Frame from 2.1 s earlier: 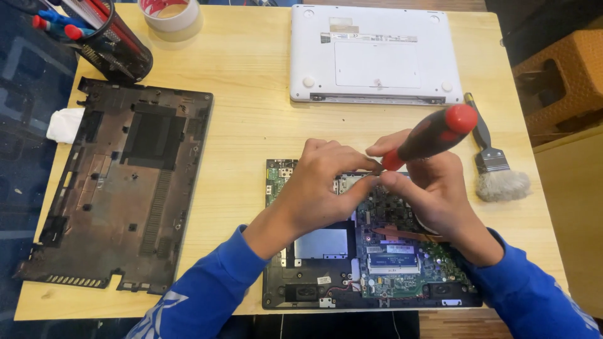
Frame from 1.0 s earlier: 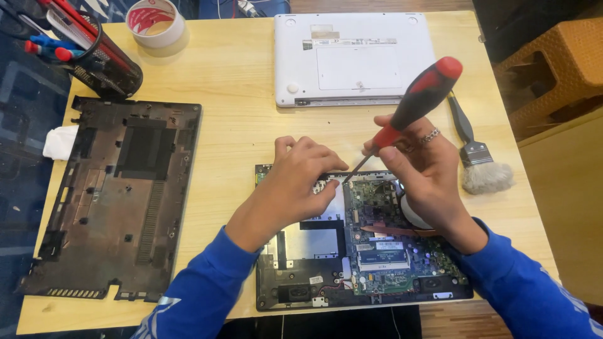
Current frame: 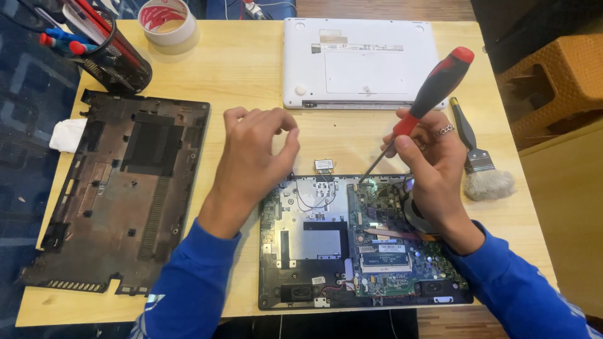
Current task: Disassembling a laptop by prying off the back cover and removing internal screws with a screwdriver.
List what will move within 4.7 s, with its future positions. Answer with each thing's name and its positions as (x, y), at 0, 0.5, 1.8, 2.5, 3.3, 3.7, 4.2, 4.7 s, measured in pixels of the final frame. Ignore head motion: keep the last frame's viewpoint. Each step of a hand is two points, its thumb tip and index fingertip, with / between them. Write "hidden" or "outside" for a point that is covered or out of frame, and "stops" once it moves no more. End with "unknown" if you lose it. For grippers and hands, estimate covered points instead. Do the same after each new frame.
left hand: (296, 133)/(295, 134) (272, 124)/(273, 118) (256, 140)/(254, 145) (241, 132)/(245, 133) (254, 139)/(260, 141) (254, 140)/(261, 137) (246, 135)/(264, 132) (231, 142)/(258, 134)

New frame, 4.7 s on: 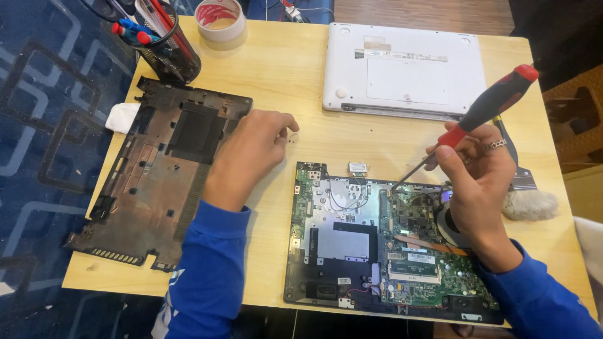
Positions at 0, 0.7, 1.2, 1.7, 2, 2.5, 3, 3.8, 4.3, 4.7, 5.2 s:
red and black screwdriver: (471, 121) (485, 119) (521, 127) (512, 137) (511, 140) (504, 137) (507, 133) (510, 133) (496, 152) (496, 146) (485, 144)
left hand: (268, 138)/(294, 133) (278, 134)/(282, 146) (348, 154)/(352, 153) (386, 212)/(403, 194) (406, 204)/(416, 188) (406, 206)/(419, 191) (407, 204)/(424, 190) (407, 205)/(424, 189) (441, 198)/(449, 186) (438, 187)/(447, 187) (433, 187)/(448, 177)
right hand: (441, 147)/(450, 128) (455, 144)/(470, 123) (498, 129)/(490, 113) (467, 140)/(485, 123) (465, 141)/(488, 124) (458, 147)/(473, 132) (462, 144)/(477, 128) (464, 145)/(477, 128) (459, 181)/(449, 166) (463, 180)/(442, 148) (468, 171)/(454, 126)

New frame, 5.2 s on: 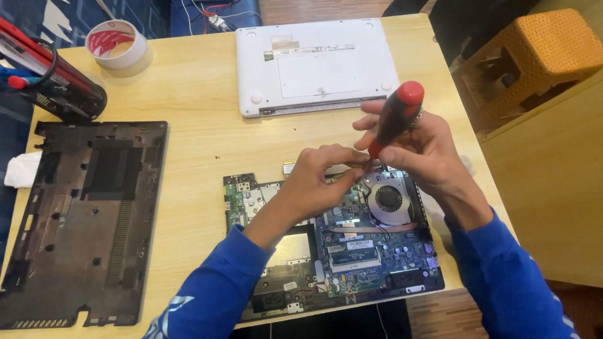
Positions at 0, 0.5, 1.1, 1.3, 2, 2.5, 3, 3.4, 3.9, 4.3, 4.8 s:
red and black screwdriver: (392, 124) (407, 120) (396, 122) (425, 103) (415, 100) (419, 98) (406, 104) (399, 105) (400, 105) (394, 109) (394, 106)
left hand: (362, 173)/(373, 161) (368, 174)/(374, 168) (377, 181)/(367, 164) (346, 171)/(346, 169) (353, 179)/(364, 172) (342, 164)/(340, 152) (198, 121)/(191, 125) (214, 150)/(211, 158) (205, 144)/(211, 152) (215, 145)/(217, 152) (208, 144)/(208, 148)
right hand: (381, 154)/(365, 112) (383, 159)/(360, 135) (379, 159)/(364, 142) (397, 135)/(386, 116) (390, 133)/(383, 113) (392, 127)/(384, 107) (385, 129)/(379, 116) (382, 132)/(375, 122) (382, 132)/(375, 123) (379, 132)/(371, 122) (378, 130)/(368, 116)

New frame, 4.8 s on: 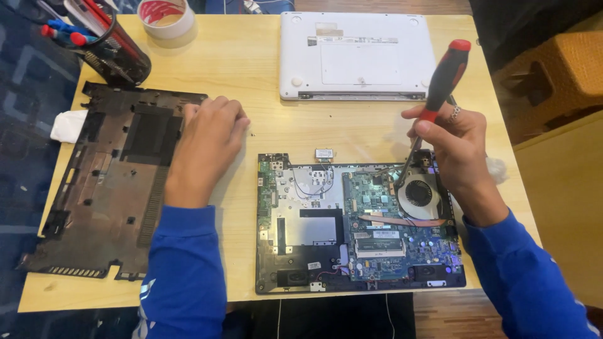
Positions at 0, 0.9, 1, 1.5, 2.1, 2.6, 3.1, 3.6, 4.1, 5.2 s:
red and black screwdriver: (436, 102) (438, 101) (438, 101) (441, 100) (446, 99) (475, 97) (485, 97) (489, 108) (487, 108) (492, 132)
left hand: (245, 121)/(244, 126) (240, 123)/(241, 136) (241, 124)/(244, 139) (256, 134)/(254, 131) (250, 129)/(250, 140) (261, 120)/(262, 120) (366, 245)/(362, 200) (367, 235)/(363, 193) (381, 204)/(370, 179) (369, 187)/(376, 181)
right hand: (417, 124)/(407, 110) (420, 124)/(410, 115) (420, 123)/(410, 115) (422, 122)/(413, 112) (428, 117)/(420, 107) (469, 94)/(449, 98) (470, 105)/(454, 105) (473, 119)/(454, 116) (472, 117)/(454, 111) (459, 149)/(464, 125)

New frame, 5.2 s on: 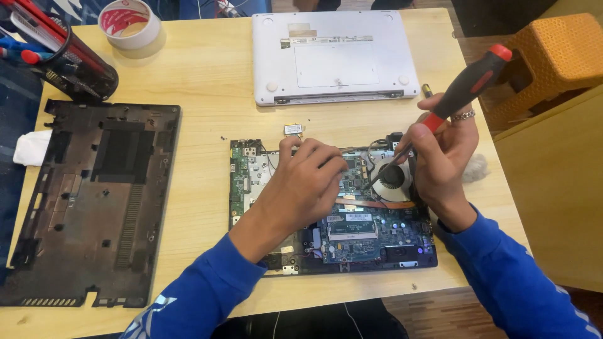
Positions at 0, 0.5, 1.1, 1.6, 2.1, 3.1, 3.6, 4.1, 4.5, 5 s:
red and black screwdriver: (446, 106) (444, 109) (443, 109) (457, 105) (443, 124) (401, 147) (401, 150) (354, 173) (370, 167) (355, 187)
left hand: (338, 175)/(344, 169) (354, 210)/(348, 196) (354, 210)/(355, 193) (354, 210)/(356, 197) (326, 170)/(344, 175) (346, 201)/(351, 198) (343, 202)/(348, 198) (337, 207)/(338, 209) (345, 208)/(348, 207) (342, 215)/(338, 214)
right hand: (417, 126)/(421, 103) (411, 129)/(417, 106) (412, 129)/(416, 106) (430, 120)/(429, 100) (416, 141)/(408, 123) (371, 169)/(366, 154) (370, 172)/(366, 154) (334, 202)/(317, 179) (344, 204)/(347, 172) (347, 209)/(327, 193)

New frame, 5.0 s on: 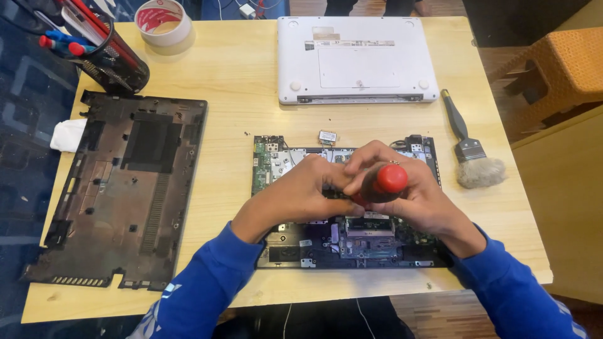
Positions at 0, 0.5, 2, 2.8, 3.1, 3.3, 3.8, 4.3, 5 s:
red and black screwdriver: (381, 185) (395, 165) (402, 162) (400, 177) (387, 170) (382, 181) (380, 168) (380, 169) (388, 165)
left hand: (364, 212)/(360, 211) (364, 200)/(365, 204) (357, 200)/(373, 198) (358, 204)/(366, 199) (357, 205)/(365, 199) (357, 208)/(363, 201) (365, 211)/(366, 200) stops
right hand: (372, 206)/(352, 190) (367, 203)/(352, 176) (362, 203)/(368, 169) (380, 206)/(365, 180) (379, 197)/(357, 178) (369, 208)/(358, 184) (370, 199)/(358, 173) (362, 206)/(355, 173) (373, 196)/(365, 166)

